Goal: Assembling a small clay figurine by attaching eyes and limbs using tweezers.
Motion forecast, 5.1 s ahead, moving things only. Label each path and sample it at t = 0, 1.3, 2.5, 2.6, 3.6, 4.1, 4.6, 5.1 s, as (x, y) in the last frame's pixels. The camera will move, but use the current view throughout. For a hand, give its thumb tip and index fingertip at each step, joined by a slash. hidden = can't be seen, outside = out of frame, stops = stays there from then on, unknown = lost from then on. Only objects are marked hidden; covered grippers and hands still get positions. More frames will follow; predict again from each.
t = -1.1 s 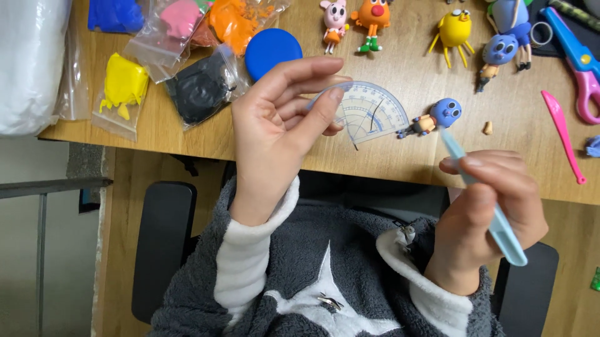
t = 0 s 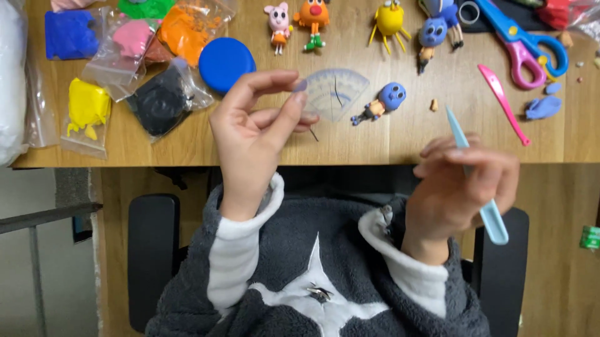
clear plastic protractor: (333, 92) (199, 144) (310, 23) (315, 27) (338, 22) (337, 21) (345, 26) (345, 15)
light blue plastic tweezers: (476, 176) (295, 107) (399, 56) (403, 51) (411, 71) (411, 71) (427, 121) (423, 111)
left hand: (301, 98)/(293, 80) (196, 172)/(176, 169) (278, 27)/(266, 7) (289, 30)/(283, 6) (311, 10)/outside (313, 17)/outside (319, 24)/outside (321, 16)/outside
right hand: (492, 165)/(456, 158) (274, 115)/(239, 93) (398, 36)/(359, 30) (400, 30)/(362, 26) (407, 65)/(384, 51) (412, 62)/(388, 44) (404, 113)/(424, 99) (406, 107)/(414, 95)

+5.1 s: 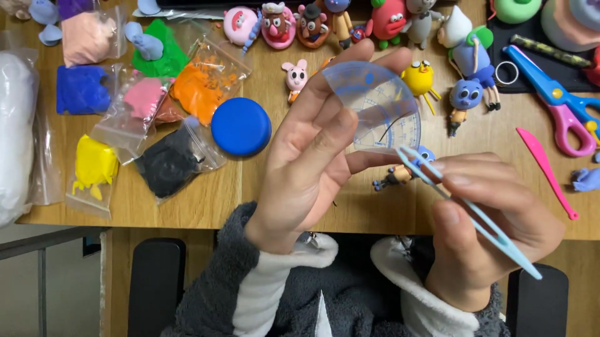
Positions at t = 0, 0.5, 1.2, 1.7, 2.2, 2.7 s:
clear plastic protractor: (377, 106) (373, 105) (373, 105) (371, 104) (364, 101) (362, 100)
light blue plastic tweezers: (468, 210) (457, 199) (455, 191) (454, 188) (450, 190) (446, 189)
left hand: (350, 115)/(368, 50) (344, 113)/(368, 50) (344, 116)/(368, 52) (343, 118)/(370, 55) (336, 110)/(360, 45) (332, 107)/(356, 45)
right hand: (447, 204)/(456, 186) (446, 196)/(448, 187) (440, 190)/(440, 175) (439, 189)/(436, 169) (445, 194)/(439, 174) (436, 186)/(456, 184)

